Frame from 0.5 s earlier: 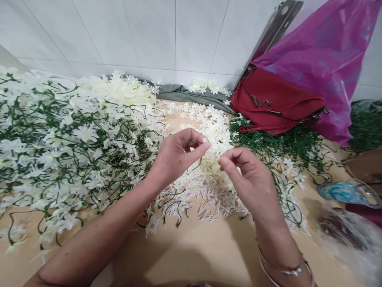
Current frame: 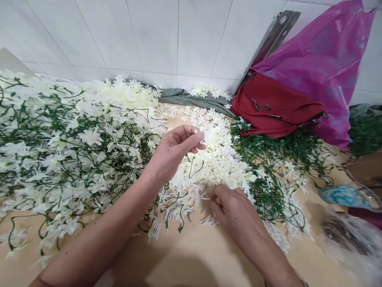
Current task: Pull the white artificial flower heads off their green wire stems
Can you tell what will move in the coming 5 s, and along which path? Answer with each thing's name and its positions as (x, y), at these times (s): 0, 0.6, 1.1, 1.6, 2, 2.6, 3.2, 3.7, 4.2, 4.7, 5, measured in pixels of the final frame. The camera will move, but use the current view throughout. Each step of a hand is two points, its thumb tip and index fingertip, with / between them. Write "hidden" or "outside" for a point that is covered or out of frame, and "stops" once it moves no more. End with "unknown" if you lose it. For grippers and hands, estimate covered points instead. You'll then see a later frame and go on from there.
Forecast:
white artificial flower head: (203, 134) (207, 142) (210, 147) (221, 148) (222, 149) (221, 149) (227, 153) (226, 153) (226, 156) (227, 153) (224, 152)
left hand: (208, 134)/(202, 139) (212, 143)/(208, 143) (213, 144)/(212, 149) (221, 151)/(222, 154) (219, 152)/(223, 153) (218, 152)/(221, 153) (223, 155)/(225, 153) (221, 154)/(223, 155) (223, 159)/(227, 158) (223, 156)/(223, 158) (220, 157)/(224, 156)
right hand: (216, 199)/(211, 205) (224, 156)/(225, 156) (229, 152)/(232, 153) (224, 153)/(226, 157) (223, 152)/(224, 156) (220, 151)/(222, 150) (225, 156)/(229, 157) (225, 155)/(232, 159) (223, 156)/(228, 158) (223, 156)/(229, 155) (225, 158)/(225, 155)

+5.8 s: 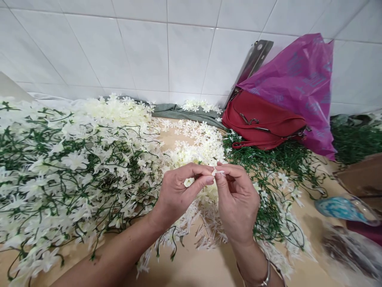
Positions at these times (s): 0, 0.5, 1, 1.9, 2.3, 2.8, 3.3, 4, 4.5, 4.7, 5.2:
green wire stem: hidden (191, 170) (193, 169) (183, 181) (183, 183) (183, 195) (187, 196) (191, 197) (189, 198) (191, 198) (192, 197)
white artificial flower head: (216, 172) (213, 170) (216, 168) (218, 171) (219, 170) (214, 172) (212, 177) (211, 174) (208, 174) (212, 174) (212, 175)
left hand: (213, 177)/(214, 178) (190, 154)/(191, 143) (196, 162)/(199, 151) (191, 153)/(196, 157) (199, 159)/(193, 166) (206, 170)/(206, 177) (209, 172)/(207, 180) (212, 172)/(209, 177) (209, 168)/(206, 176) (211, 171)/(207, 178) (211, 172)/(207, 179)
right hand: (218, 172)/(216, 173) (211, 170)/(213, 171) (215, 168)/(217, 169) (218, 172)/(219, 172) (217, 173)/(220, 171) (213, 174)/(216, 173) (209, 177)/(213, 176) stops

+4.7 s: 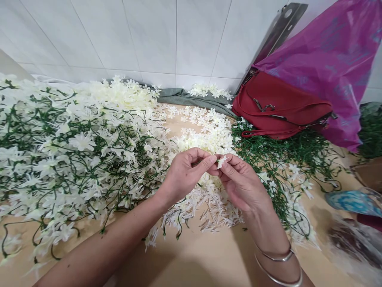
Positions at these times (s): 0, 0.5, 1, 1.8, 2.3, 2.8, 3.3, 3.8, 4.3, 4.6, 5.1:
green wire stem: (198, 183) (199, 183) (200, 183) (187, 172) hidden hidden hidden hidden hidden hidden hidden
green wire stem: hidden hidden hidden hidden hidden (228, 177) (224, 178) (205, 163) (204, 166) (208, 166) (206, 163)
left hand: (221, 157)/(215, 165) (221, 159)/(216, 166) (220, 161)/(218, 167) (199, 136)/(201, 139) (180, 134)/(190, 137) (167, 131)/(173, 118) (216, 170)/(222, 166) (208, 156)/(214, 155) (212, 156)/(211, 155) (213, 156)/(211, 157) (205, 152)/(207, 150)
right hand: (219, 162)/(222, 164) (218, 163)/(222, 163) (219, 163)/(224, 164) (217, 177)/(220, 178) (201, 163)/(206, 168) (224, 167)/(229, 170) (221, 169)/(225, 167) (212, 185)/(210, 190) (219, 160)/(222, 155) (220, 161)/(221, 161) (224, 162)/(222, 160)

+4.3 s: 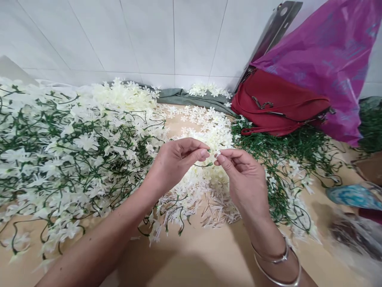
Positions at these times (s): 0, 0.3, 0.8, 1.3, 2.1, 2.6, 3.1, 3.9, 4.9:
green wire stem: (204, 163) (208, 163) (205, 161) (204, 166) (193, 170) hidden hidden (196, 163) (203, 158)
white artificial flower head: (217, 155) (214, 155) (220, 157) (226, 157) (213, 158) (216, 156) (216, 157) (223, 155) (223, 158)
left hand: (211, 153)/(210, 152) (212, 154)/(211, 155) (205, 150)/(206, 148) (199, 164)/(205, 167) (207, 147)/(205, 150) (214, 158)/(218, 158) (212, 159)/(219, 156) (201, 168)/(193, 162) (205, 157)/(208, 158)
right hand: (219, 157)/(221, 152) (220, 158)/(221, 158) (224, 159)/(222, 157) (230, 154)/(225, 155) (214, 160)/(217, 158) (215, 159)/(224, 153) (215, 157)/(221, 149) (224, 153)/(226, 155) (222, 157)/(221, 157)

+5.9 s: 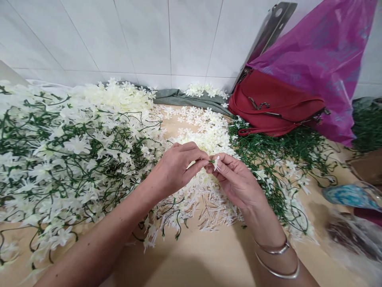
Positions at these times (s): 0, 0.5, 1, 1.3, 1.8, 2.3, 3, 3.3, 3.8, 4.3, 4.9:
left hand: (206, 161)/(207, 165) (207, 164)/(208, 168) (207, 164)/(207, 168) (207, 165)/(209, 171) (208, 167)/(209, 172) (206, 165)/(205, 172) (209, 166)/(209, 171) (208, 167)/(208, 171) (210, 167)/(210, 172) (210, 166)/(211, 171) (192, 168)/(196, 164)
right hand: (215, 162)/(214, 164) (218, 163)/(216, 166) (218, 162)/(216, 166) (216, 164)/(215, 169) (215, 164)/(212, 169) (212, 164)/(211, 168) (212, 162)/(214, 165) (212, 163)/(212, 164) (212, 163)/(215, 170) (210, 162)/(215, 167) (223, 225)/(214, 221)

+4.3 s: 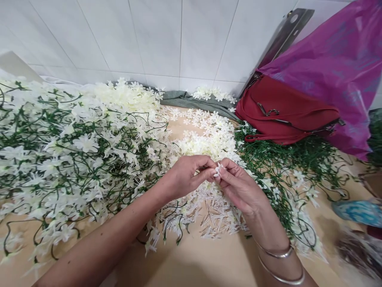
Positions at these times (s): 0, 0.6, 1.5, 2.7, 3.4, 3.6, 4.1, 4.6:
small white flower head: hidden hidden (231, 165) (215, 170) (191, 175) (191, 172) (213, 169) (206, 160)
left hand: (216, 172)/(216, 177) (197, 172)/(201, 168) (197, 174)/(200, 174) (212, 168)/(212, 171) (193, 175)/(190, 178) (189, 173)/(188, 176) (209, 170)/(210, 173) (201, 164)/(205, 163)
right hand: (216, 168)/(221, 173) (226, 234)/(216, 228) (231, 166)/(230, 164) (217, 170)/(219, 169) (220, 172)/(221, 172) (209, 184)/(209, 182) (217, 172)/(218, 174) (209, 195)/(208, 202)

